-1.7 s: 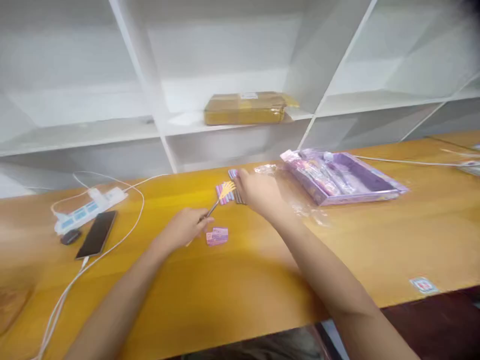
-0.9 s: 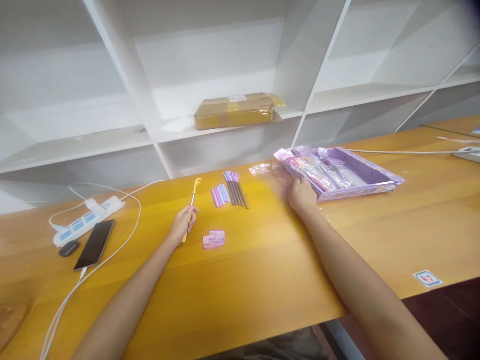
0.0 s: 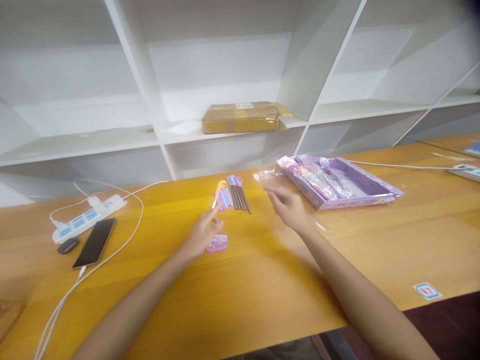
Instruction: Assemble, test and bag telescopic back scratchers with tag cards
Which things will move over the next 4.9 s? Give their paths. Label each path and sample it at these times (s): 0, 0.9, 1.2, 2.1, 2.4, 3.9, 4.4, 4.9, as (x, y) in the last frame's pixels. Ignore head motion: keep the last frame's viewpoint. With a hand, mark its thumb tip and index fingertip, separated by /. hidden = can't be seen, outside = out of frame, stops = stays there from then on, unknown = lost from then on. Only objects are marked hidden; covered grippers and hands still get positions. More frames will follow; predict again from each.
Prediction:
yellow telescopic back scratcher: (215, 205) (236, 235) (236, 238) (247, 213) (242, 222) (259, 220) (253, 245) (246, 245)
clear plastic sleeve bag: (273, 190) (203, 234) (204, 243) (184, 229) (179, 227) (196, 259) (194, 269) (189, 251)
left hand: (225, 225)/(224, 209) (243, 261)/(237, 263) (246, 272)/(241, 268) (199, 208)/(198, 211) (193, 206)/(191, 211) (223, 227)/(226, 223) (227, 234)/(229, 221) unknown
right hand: (269, 193)/(264, 192) (233, 240)/(241, 256) (233, 231)/(240, 251) (250, 212)/(248, 224) (244, 224)/(243, 227) (242, 224)/(245, 228) (243, 232)/(242, 237) (243, 246)/(240, 238)

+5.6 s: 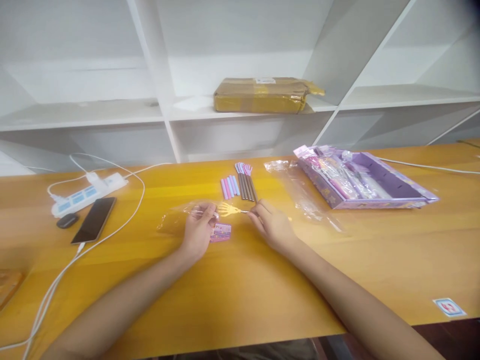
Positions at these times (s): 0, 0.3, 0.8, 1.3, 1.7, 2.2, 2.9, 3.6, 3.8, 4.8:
yellow telescopic back scratcher: (247, 212) (247, 212) (245, 215) (241, 217) (234, 221) (220, 218) (212, 217) (205, 211) (203, 209) (208, 210)
clear plastic sleeve bag: (184, 217) (181, 216) (184, 219) (193, 216) (206, 214) (195, 212) (197, 213) (177, 204) (175, 204) (193, 200)
left hand: (215, 205)/(211, 210) (214, 204)/(212, 206) (215, 206)/(214, 209) (221, 212)/(219, 213) (225, 217)/(226, 217) (224, 214)/(227, 215) (236, 228)/(233, 220) (210, 208)/(218, 212) (206, 205)/(216, 209) (215, 213)/(227, 222)
right hand: (250, 213)/(251, 217) (250, 214)/(251, 216) (248, 218)/(250, 218) (242, 221)/(244, 219) (238, 224)/(241, 208) (247, 216)/(245, 205) (245, 222)/(240, 210) (242, 225)/(236, 213) (245, 223)/(240, 220) (239, 239)/(243, 236)

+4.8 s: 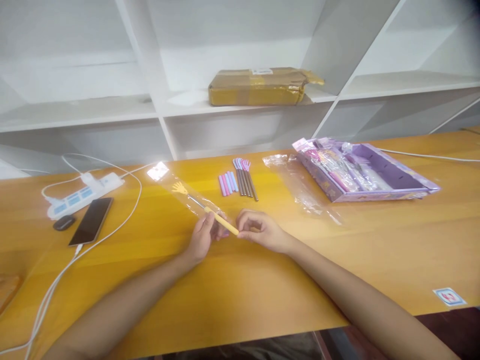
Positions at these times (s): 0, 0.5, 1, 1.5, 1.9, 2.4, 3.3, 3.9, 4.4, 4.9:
yellow telescopic back scratcher: (205, 208) (206, 207) (210, 202) (212, 198) (204, 201) (213, 211) (218, 206) (218, 202) (209, 204) (218, 217)
clear plastic sleeve bag: (190, 198) (194, 198) (206, 197) (209, 194) (202, 198) (212, 210) (214, 200) (215, 197) (206, 199) (212, 210)
left hand: (212, 211)/(225, 220) (220, 217)/(228, 227) (232, 229)/(235, 243) (234, 230)/(234, 242) (228, 227)/(232, 235) (226, 223)/(234, 222) (240, 251)/(239, 220) (243, 244)/(242, 220) (234, 232)/(238, 220) (239, 246)/(243, 234)
right hand: (238, 236)/(241, 233) (237, 243)/(231, 220) unknown

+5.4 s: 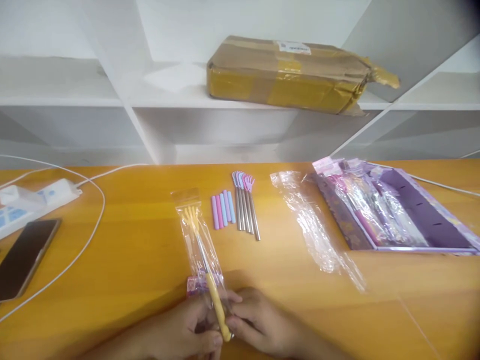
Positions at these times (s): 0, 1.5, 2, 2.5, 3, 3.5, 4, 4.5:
yellow telescopic back scratcher: (208, 272) (188, 299) (189, 312) (183, 317) (166, 321) (162, 355) outside outside
clear plastic sleeve bag: (203, 258) (184, 283) (185, 299) (180, 308) (169, 313) (164, 349) outside outside
pink tag card: (208, 283) (208, 283) (208, 283) (208, 283) (208, 283) (212, 286) (199, 328) (206, 315)
left hand: (226, 340)/(236, 304) outside (177, 325)/(190, 299) (186, 312)/(187, 277) (167, 297)/(181, 275) (175, 300)/(177, 294) outside/(206, 303) (196, 347)/(205, 319)
right hand: (230, 328)/(228, 339) outside outside outside (222, 288)/(221, 272) (219, 285)/(224, 283) (213, 327)/(211, 329) (218, 314)/(218, 316)

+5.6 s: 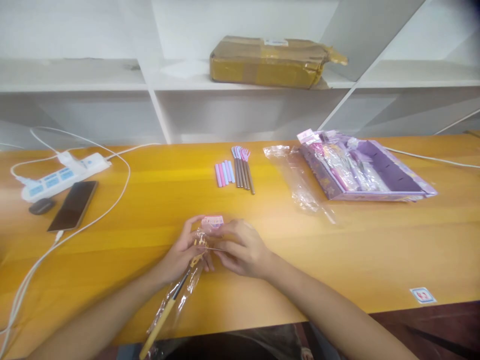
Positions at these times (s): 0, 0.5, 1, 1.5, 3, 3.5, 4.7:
yellow telescopic back scratcher: (174, 295) (176, 296) (177, 298) (179, 300) (174, 301) (173, 304) (211, 308)
clear plastic sleeve bag: (181, 286) (182, 286) (183, 286) (185, 287) (182, 290) (181, 292) (213, 297)
pink tag card: (211, 248) (213, 239) (209, 237) (221, 218) (219, 218) (218, 221) (212, 219)
left hand: (209, 241)/(204, 218) (209, 242)/(205, 218) (209, 244)/(204, 217) (211, 249)/(205, 219) (213, 250)/(212, 216) (211, 252)/(212, 215) (221, 232)/(217, 225)
right hand: (220, 250)/(212, 246) (222, 240)/(208, 232) (219, 237)/(208, 226) (229, 223)/(220, 214) (227, 222)/(223, 220) (226, 222)/(229, 222) (219, 219)/(217, 221)

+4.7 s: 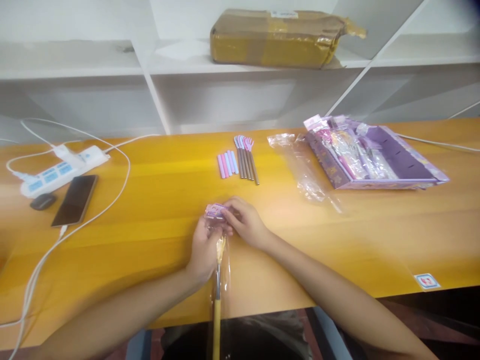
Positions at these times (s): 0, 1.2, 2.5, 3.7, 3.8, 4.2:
yellow telescopic back scratcher: (217, 297) (221, 313) stops
clear plastic sleeve bag: (220, 287) (222, 297) stops
pink tag card: (216, 211) (223, 219) (223, 215) (223, 217) (223, 217) (221, 223)
left hand: (225, 224)/(221, 216) (210, 216)/(218, 220) (224, 237)/(221, 221) (215, 217)/(220, 218) stops
right hand: (223, 210)/(221, 213) (230, 220)/(231, 218) (231, 217)/(235, 219) (231, 219)/(235, 217) (230, 220)/(234, 218) (230, 222)/(229, 219)

